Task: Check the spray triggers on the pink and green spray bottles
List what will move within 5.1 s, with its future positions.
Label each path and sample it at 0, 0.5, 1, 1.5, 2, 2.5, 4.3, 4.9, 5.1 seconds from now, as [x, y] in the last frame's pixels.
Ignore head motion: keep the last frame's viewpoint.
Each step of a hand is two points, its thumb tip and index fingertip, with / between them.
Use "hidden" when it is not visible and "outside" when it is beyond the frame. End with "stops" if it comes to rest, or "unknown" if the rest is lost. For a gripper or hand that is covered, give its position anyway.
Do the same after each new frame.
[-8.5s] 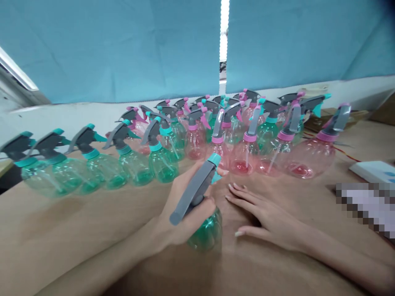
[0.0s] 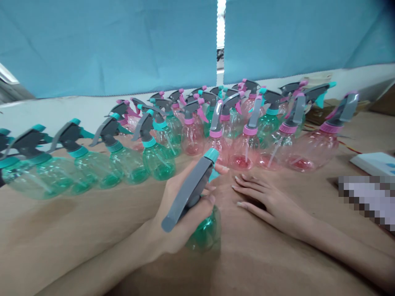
green spray bottle: [200, 214] [199, 215] [200, 213] [200, 211] [200, 211] [200, 210] hidden [195, 216] [192, 218]
left hand: [213, 199]/[226, 172] [207, 202]/[217, 189] unknown

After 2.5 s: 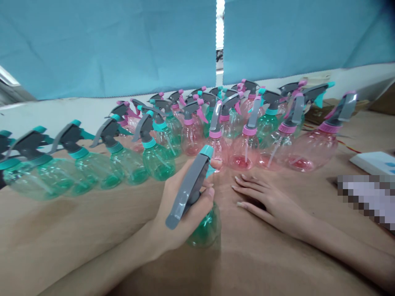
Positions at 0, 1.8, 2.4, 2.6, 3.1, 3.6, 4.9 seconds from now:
green spray bottle: [199, 210] hidden [193, 218] [189, 221] [182, 175] [183, 155] [185, 147]
right hand: [241, 204]/[233, 187] [241, 206]/[232, 188] [205, 249]/[203, 200] [186, 244]/[188, 206] [180, 188]/[186, 165] [183, 167]/[184, 144] [213, 147]/[219, 129]

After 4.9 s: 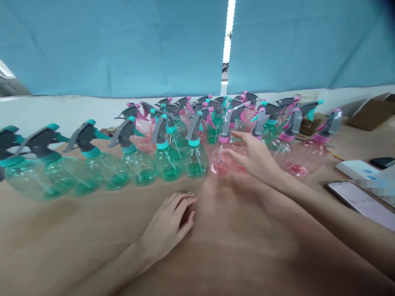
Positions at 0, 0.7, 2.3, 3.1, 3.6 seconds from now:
pink spray bottle: [222, 149] [225, 159] [234, 199] stops
left hand: [190, 212]/[198, 203] [210, 198]/[214, 191] [244, 184]/[249, 177] [243, 188]/[242, 186] [243, 186]/[246, 185]
right hand: [223, 150]/[228, 134] [219, 164]/[226, 156] [250, 221]/[238, 192] [252, 220]/[240, 193] [252, 212]/[239, 194]

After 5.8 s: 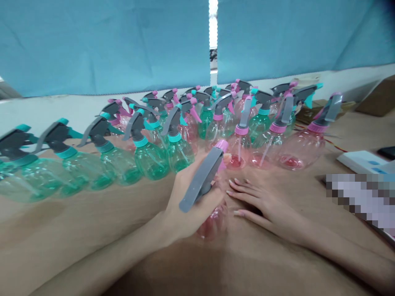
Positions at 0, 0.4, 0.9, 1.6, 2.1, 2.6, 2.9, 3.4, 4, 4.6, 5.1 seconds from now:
left hand: [216, 185]/[214, 183] [218, 185]/[217, 180] [219, 185]/[221, 178] [221, 190]/[225, 167] [215, 192]/[215, 183] [217, 191]/[217, 181] [218, 192]/[221, 174] [221, 192]/[226, 164] [219, 191]/[225, 173] [218, 190]/[221, 174] unknown

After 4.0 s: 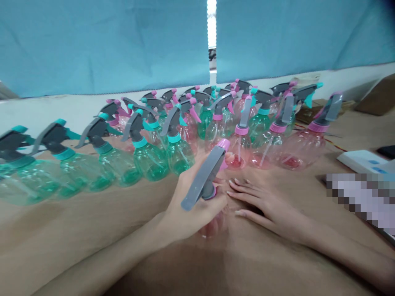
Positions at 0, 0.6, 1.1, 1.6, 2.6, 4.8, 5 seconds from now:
pink spray bottle: [209, 201] [208, 202] [208, 202] [208, 203] [207, 204] [211, 216] [207, 215]
right hand: [238, 214]/[226, 193] [238, 214]/[227, 194] [238, 214]/[227, 193] [238, 215]/[227, 195] [237, 215]/[226, 193] [203, 254]/[200, 200] [203, 233]/[201, 199]

